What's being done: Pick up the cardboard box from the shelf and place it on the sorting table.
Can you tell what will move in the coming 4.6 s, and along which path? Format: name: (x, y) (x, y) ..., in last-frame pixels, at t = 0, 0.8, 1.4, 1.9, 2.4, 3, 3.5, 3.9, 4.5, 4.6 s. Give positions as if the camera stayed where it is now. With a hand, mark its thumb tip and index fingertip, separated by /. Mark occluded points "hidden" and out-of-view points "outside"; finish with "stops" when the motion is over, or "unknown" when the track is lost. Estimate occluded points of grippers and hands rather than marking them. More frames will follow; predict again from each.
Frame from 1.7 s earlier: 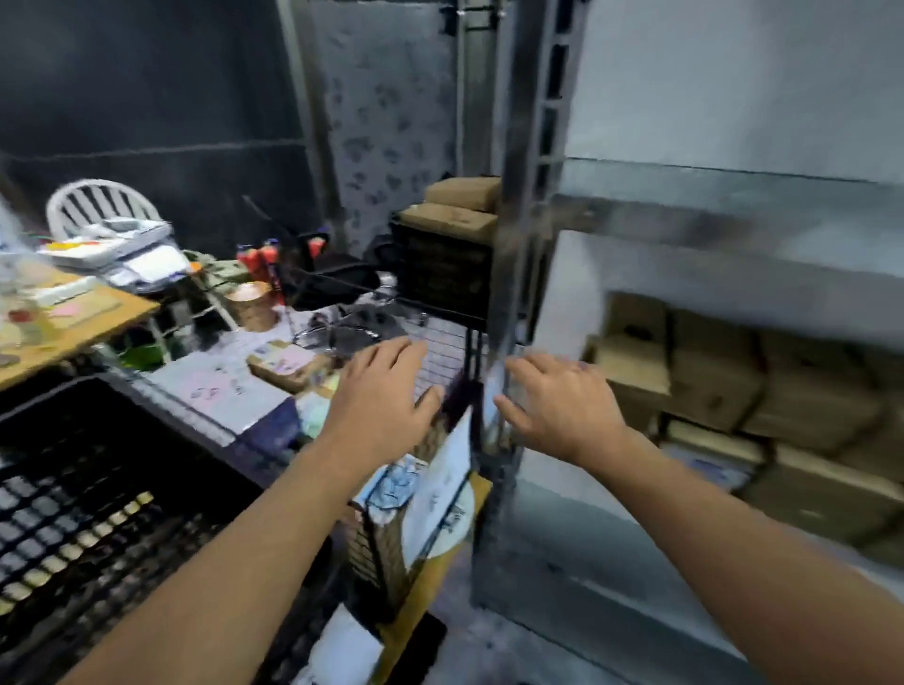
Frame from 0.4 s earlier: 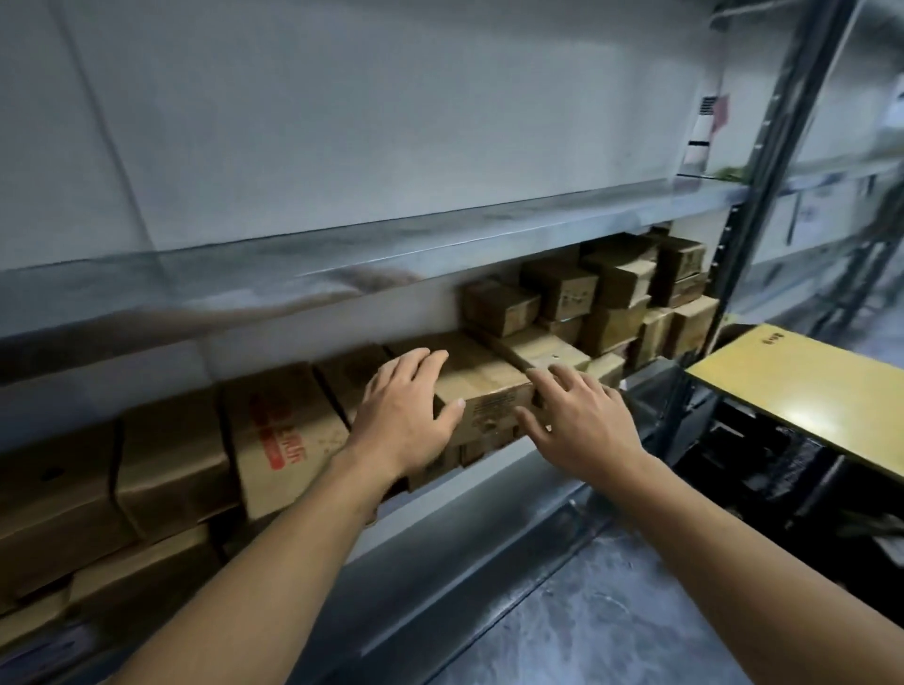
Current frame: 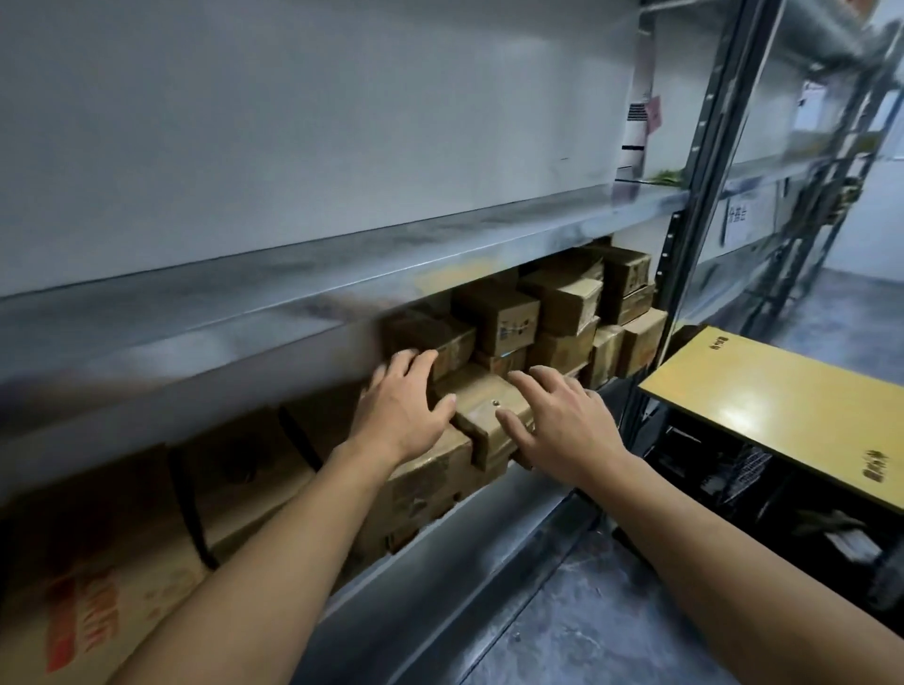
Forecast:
small cardboard box with pink note: (431, 339) (455, 336) (548, 329) (571, 342) (562, 368) hidden hidden hidden hidden hidden
left hand: (454, 392)/(432, 346) (444, 357)/(431, 334) (533, 369)/(511, 341) (541, 383)/(503, 355) (463, 441)/(434, 408) outside unknown
right hand: (496, 408)/(507, 370) (518, 352)/(504, 332) (540, 336)/(531, 317) (548, 360)/(533, 337) (535, 395)/(494, 377) outside unknown

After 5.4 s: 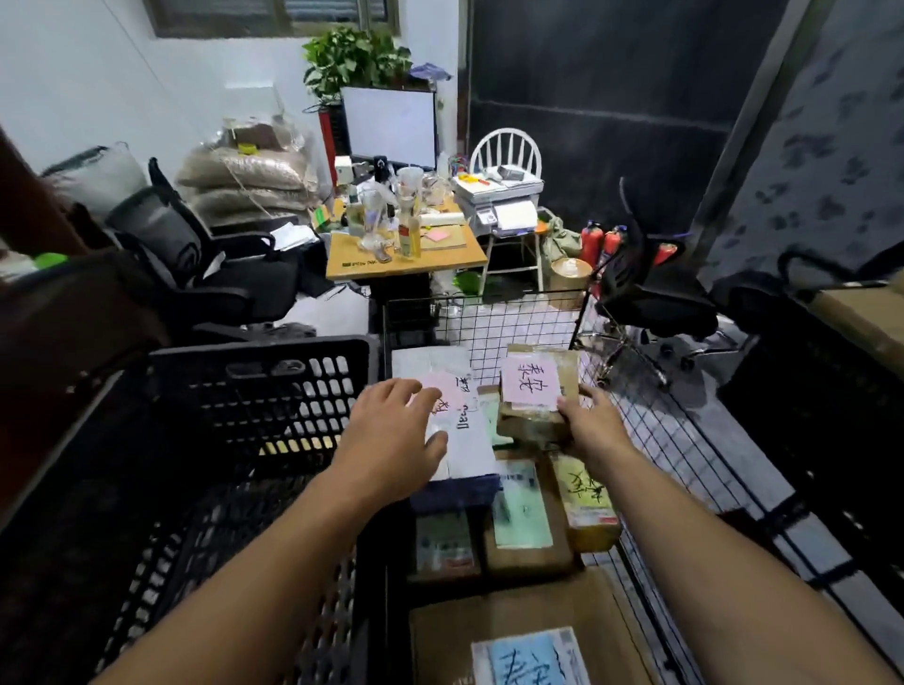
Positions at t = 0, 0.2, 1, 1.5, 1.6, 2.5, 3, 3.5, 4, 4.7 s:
small cardboard box with pink note: (540, 391) (513, 384) (503, 384) (515, 399) stops
left hand: (447, 424)/(438, 379) (444, 407)/(431, 367) (446, 403)/(436, 364) (494, 485)/(504, 419) (526, 533)/(544, 458) unknown
right hand: (558, 402)/(568, 386) (532, 388)/(541, 377) (535, 390)/(549, 384) (585, 517)/(621, 474) (606, 579)/(652, 524) unknown

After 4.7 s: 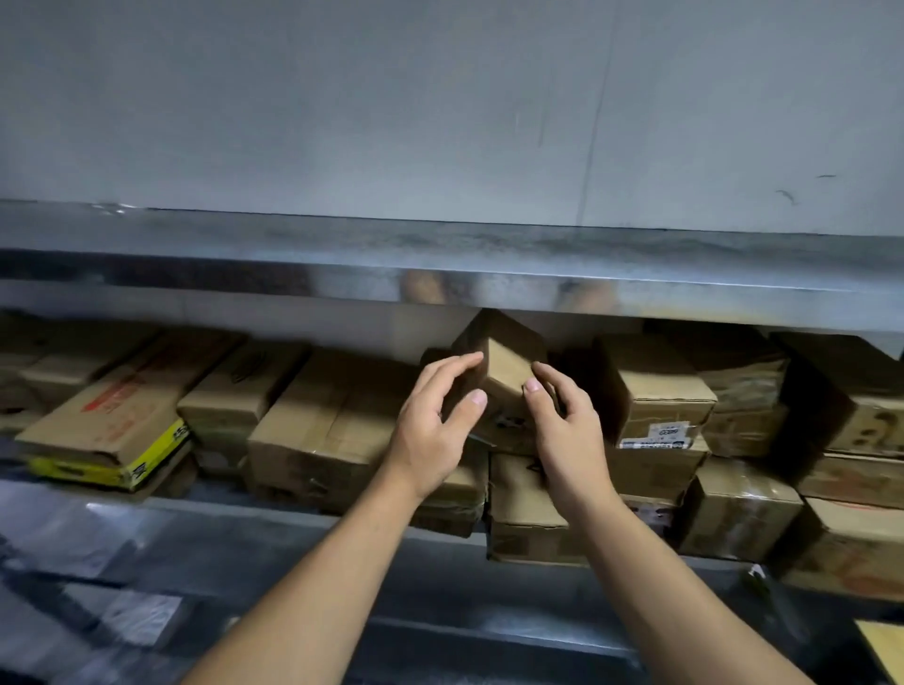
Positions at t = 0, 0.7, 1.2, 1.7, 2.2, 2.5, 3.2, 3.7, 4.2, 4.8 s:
small cardboard box with blue note: (501, 374) (428, 401) (195, 453) outside outside outside outside outside outside outside
left hand: (477, 393)/(481, 355) (357, 455)/(345, 413) (133, 520)/(86, 463) outside outside outside outside outside outside outside
right hand: (531, 380)/(533, 360) (460, 429)/(461, 414) (270, 458)/(252, 440) outside outside outside outside outside outside outside

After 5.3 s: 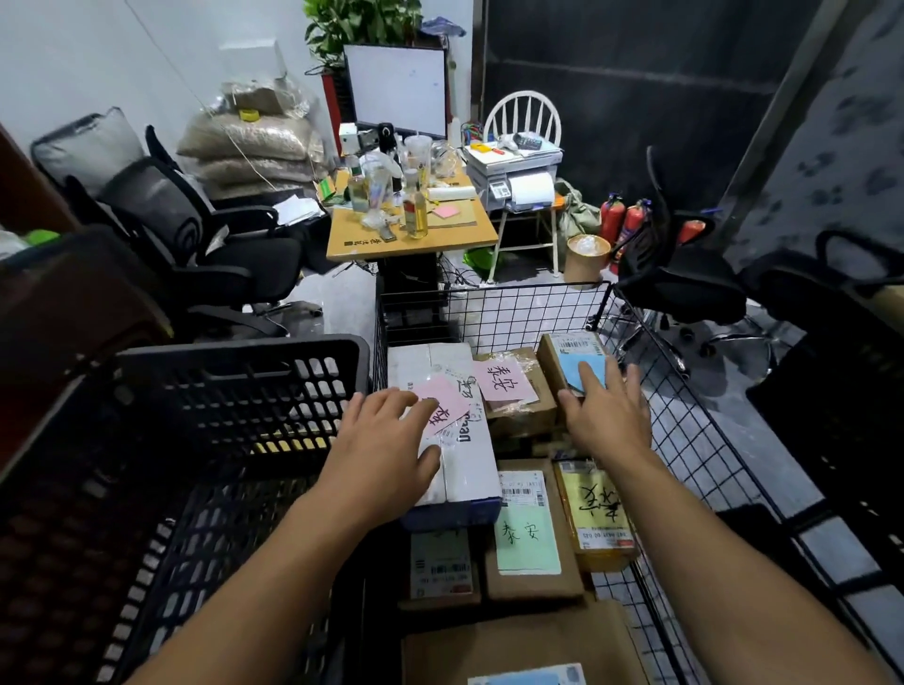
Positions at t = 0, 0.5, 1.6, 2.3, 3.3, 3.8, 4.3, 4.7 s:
left hand: (441, 434)/(438, 385) (450, 502)/(460, 421) unknown
right hand: (565, 387)/(586, 360) (578, 513)/(618, 460) unknown

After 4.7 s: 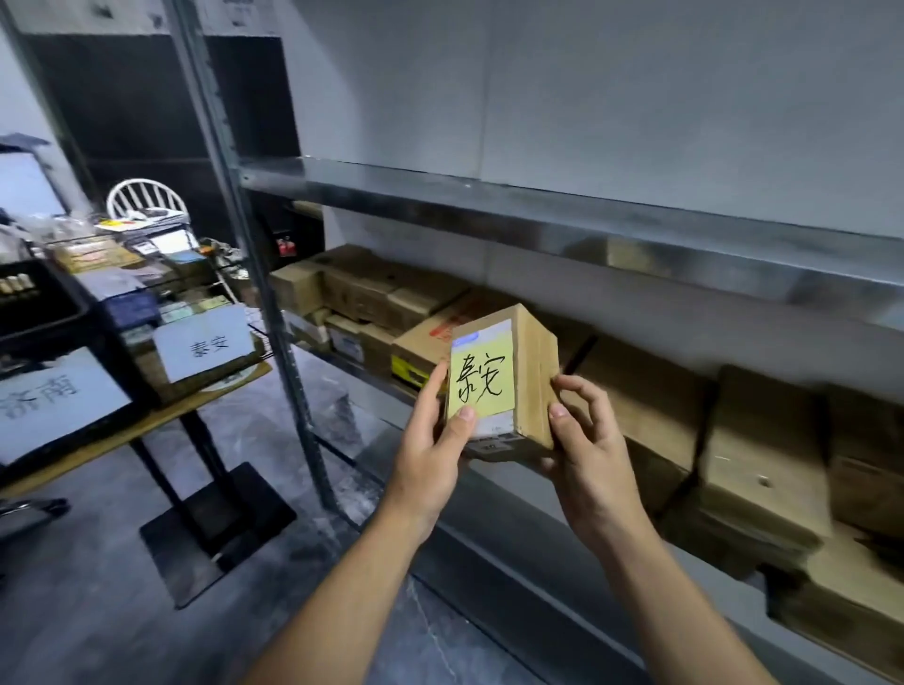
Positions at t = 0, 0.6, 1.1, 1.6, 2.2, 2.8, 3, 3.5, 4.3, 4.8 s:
small cardboard box with yellow note: (501, 381) (247, 368) (219, 296) (191, 240) (159, 241) (164, 287) (163, 287) (164, 289) (151, 277) (151, 277)
left hand: (474, 410)/(454, 362) (213, 405)/(199, 362) (197, 319)/(187, 288) (136, 287)/(112, 266) (97, 268)/(89, 256) (94, 265)/(81, 256) (96, 263)/(83, 255) (101, 263)/(89, 254) (108, 252)/(106, 236) (197, 267)/(211, 248)
right hand: (550, 405)/(549, 382) (245, 381)/(276, 353) (232, 312)/(248, 286) (193, 245)/(208, 225) (158, 239)/(175, 229) (161, 284)/(176, 280) (161, 284)/(175, 280) (162, 285)/(175, 283) (155, 258)/(171, 248) (239, 279)/(266, 264)

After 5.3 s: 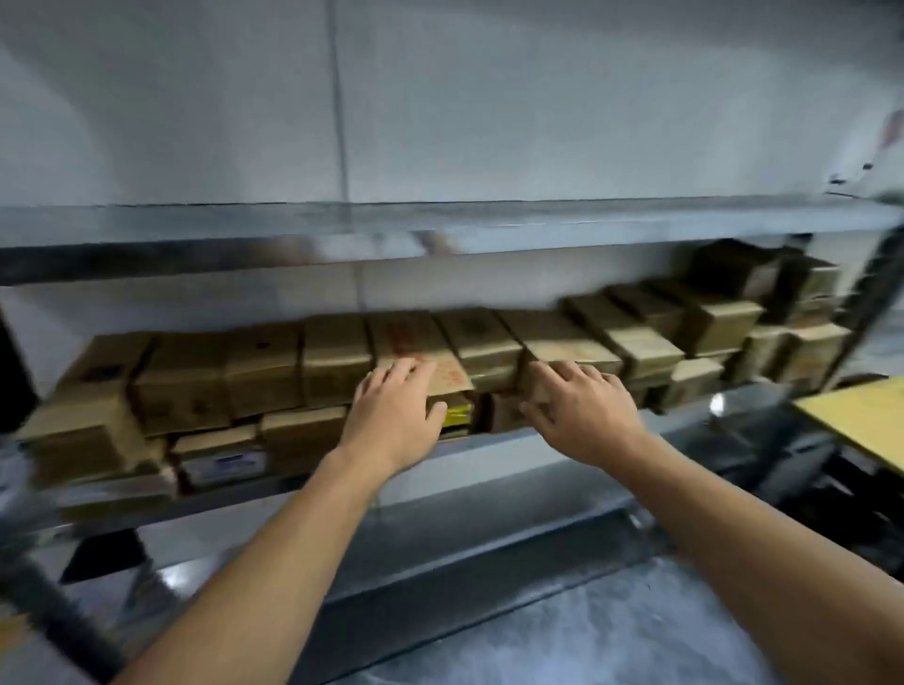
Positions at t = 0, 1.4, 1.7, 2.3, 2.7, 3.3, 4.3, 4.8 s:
cardboard box with green note and blue-striped tape: (734, 268) (734, 268) (748, 277) (755, 280) (746, 301) (700, 363) (448, 532) (136, 499)
left hand: (443, 397)/(435, 357) (750, 280)/(742, 258) (759, 282)/(743, 252) (773, 279)/(769, 260) (797, 306)/(764, 285) (765, 387)/(721, 363) (533, 646)/(441, 647) outside
right hand: (520, 403)/(532, 366) (785, 273)/(793, 252) (769, 258)/(763, 255) (798, 274)/(788, 260) (813, 290)/(780, 284) (786, 352)/(743, 327) (520, 510)/(481, 465) (179, 472)/(168, 429)

